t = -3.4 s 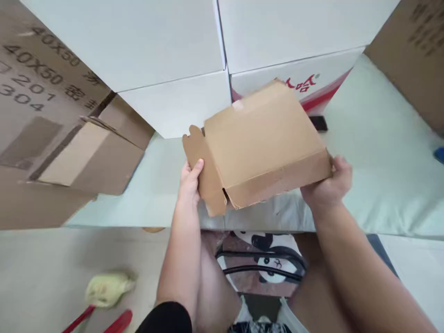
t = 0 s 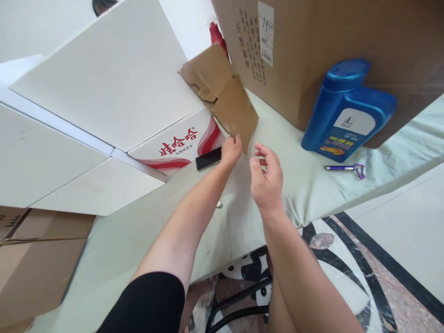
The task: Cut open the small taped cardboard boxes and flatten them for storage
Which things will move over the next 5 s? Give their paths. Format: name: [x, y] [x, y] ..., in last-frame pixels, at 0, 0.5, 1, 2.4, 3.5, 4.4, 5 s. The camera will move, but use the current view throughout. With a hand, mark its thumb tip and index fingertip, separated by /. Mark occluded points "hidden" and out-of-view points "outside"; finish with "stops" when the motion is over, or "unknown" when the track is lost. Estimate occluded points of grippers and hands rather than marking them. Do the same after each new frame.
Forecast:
small brown cardboard box: [223, 94] [219, 95] [237, 122] stops
small brown cardboard box: [38, 277] [38, 277] [38, 277] [54, 270] [124, 247] [149, 250] [154, 240]
left hand: [242, 134]/[239, 146] [247, 128]/[243, 139] [162, 220]/[160, 236] [75, 292]/[85, 298] outside [77, 292]/[100, 302] [84, 293]/[95, 305]
right hand: [252, 159]/[251, 146] [254, 155]/[251, 152] [217, 181]/[217, 177] outside [71, 308]/[65, 322] [117, 311]/[120, 308] [149, 270]/[143, 279]

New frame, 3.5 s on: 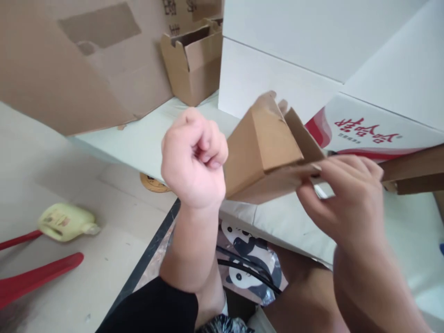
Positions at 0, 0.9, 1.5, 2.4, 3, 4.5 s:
small brown cardboard box: [267, 155] outside [410, 179] hidden hidden outside
left hand: [191, 93]/[194, 156] [336, 181]/[305, 196] [318, 181]/[296, 193] [276, 156]/[286, 155] [294, 161]/[295, 168] [274, 154]/[274, 155]
right hand: [303, 182]/[310, 191] [359, 231]/[356, 229] [339, 212]/[334, 214] [361, 211]/[338, 195] [331, 205]/[321, 185] [310, 234]/[309, 195]

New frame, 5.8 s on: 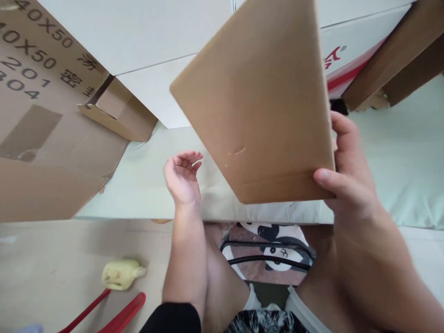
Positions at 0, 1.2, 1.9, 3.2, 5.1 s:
small brown cardboard box: [260, 102] [250, 135] [256, 152] [258, 151] [271, 153]
white utility knife: hidden hidden hidden [310, 130] [315, 171]
left hand: [169, 154]/[189, 156] [231, 190]/[208, 139] [239, 177]/[227, 151] [233, 171]/[229, 152] [253, 196]/[245, 158]
right hand: [313, 172]/[317, 112] [289, 145]/[277, 152] [291, 158]/[285, 164] [304, 143]/[303, 144] [292, 163]/[293, 169]

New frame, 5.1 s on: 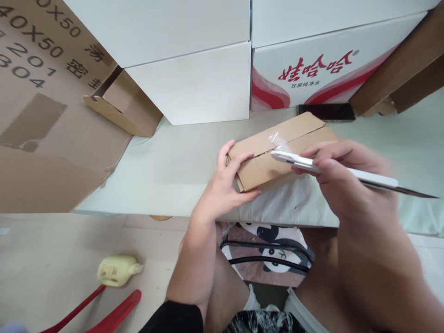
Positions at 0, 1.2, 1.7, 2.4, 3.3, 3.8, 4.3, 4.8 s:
small brown cardboard box: [281, 153] [286, 151] [286, 152] [288, 149] [289, 148] [288, 156] [283, 151] [283, 151]
white utility knife: [336, 171] [308, 180] [300, 178] [358, 171] [380, 178] [319, 179] [332, 169] [324, 169]
left hand: [260, 195]/[254, 157] [261, 195]/[254, 158] [261, 198]/[254, 156] [257, 198]/[245, 149] [259, 198]/[246, 150] [254, 198]/[250, 157] [255, 195]/[247, 154] [257, 196]/[247, 154]
right hand: [308, 162]/[308, 169] [286, 177]/[288, 178] [280, 177]/[280, 176] [387, 143]/[345, 159] outside/[391, 177] [318, 175]/[311, 177] [327, 169]/[327, 180] [316, 172]/[301, 157]

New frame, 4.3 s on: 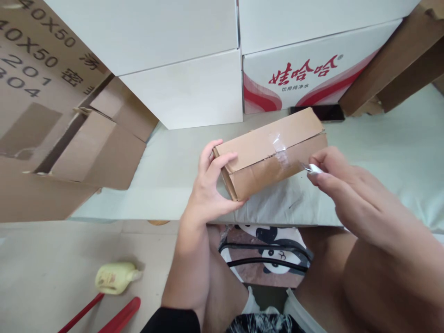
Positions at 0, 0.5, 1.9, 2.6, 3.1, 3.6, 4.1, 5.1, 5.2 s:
small brown cardboard box: [272, 154] [272, 153] [272, 153] [272, 154] [272, 153] [275, 156] [271, 167] [262, 163] [262, 163]
white utility knife: [316, 170] [310, 170] [349, 181] [340, 178] [341, 177] [355, 170] [366, 191] [319, 186] [318, 187]
left hand: [247, 197]/[237, 157] [250, 198]/[237, 157] [249, 197]/[237, 157] [247, 196]/[237, 157] [246, 195]/[237, 158] [245, 194]/[240, 158] [236, 209]/[228, 164] [256, 185]/[251, 166] [256, 183]/[253, 164]
right hand: [311, 171]/[313, 180] [303, 173]/[289, 159] [300, 177]/[301, 166] [295, 172]/[293, 165] [297, 169]/[294, 163] [316, 162]/[313, 163] [319, 179]/[308, 173] [280, 180]/[269, 181] [280, 181]/[270, 183]

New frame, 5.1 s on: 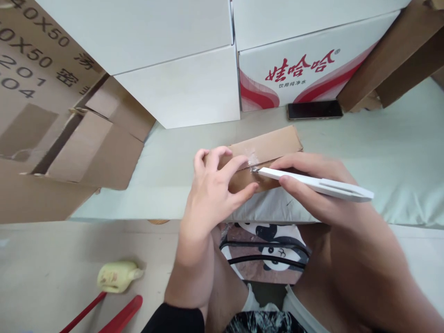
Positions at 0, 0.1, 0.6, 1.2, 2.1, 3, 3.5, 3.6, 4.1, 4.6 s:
left hand: [252, 183]/[248, 163] [252, 181]/[249, 162] [251, 177]/[252, 157] [251, 178]/[250, 157] [250, 179]/[251, 157] [215, 169]/[210, 168] [205, 160]/[193, 180] [204, 159]/[194, 181] [228, 166]/[232, 168] [228, 170]/[233, 170]
right hand: [275, 178]/[265, 179] [275, 178]/[265, 181] [271, 174]/[261, 175] [281, 168]/[270, 170] [277, 167]/[266, 167] [283, 164]/[292, 149] [309, 149]/[300, 156] [300, 155]/[290, 158] [282, 167]/[274, 162] [281, 166]/[280, 175]

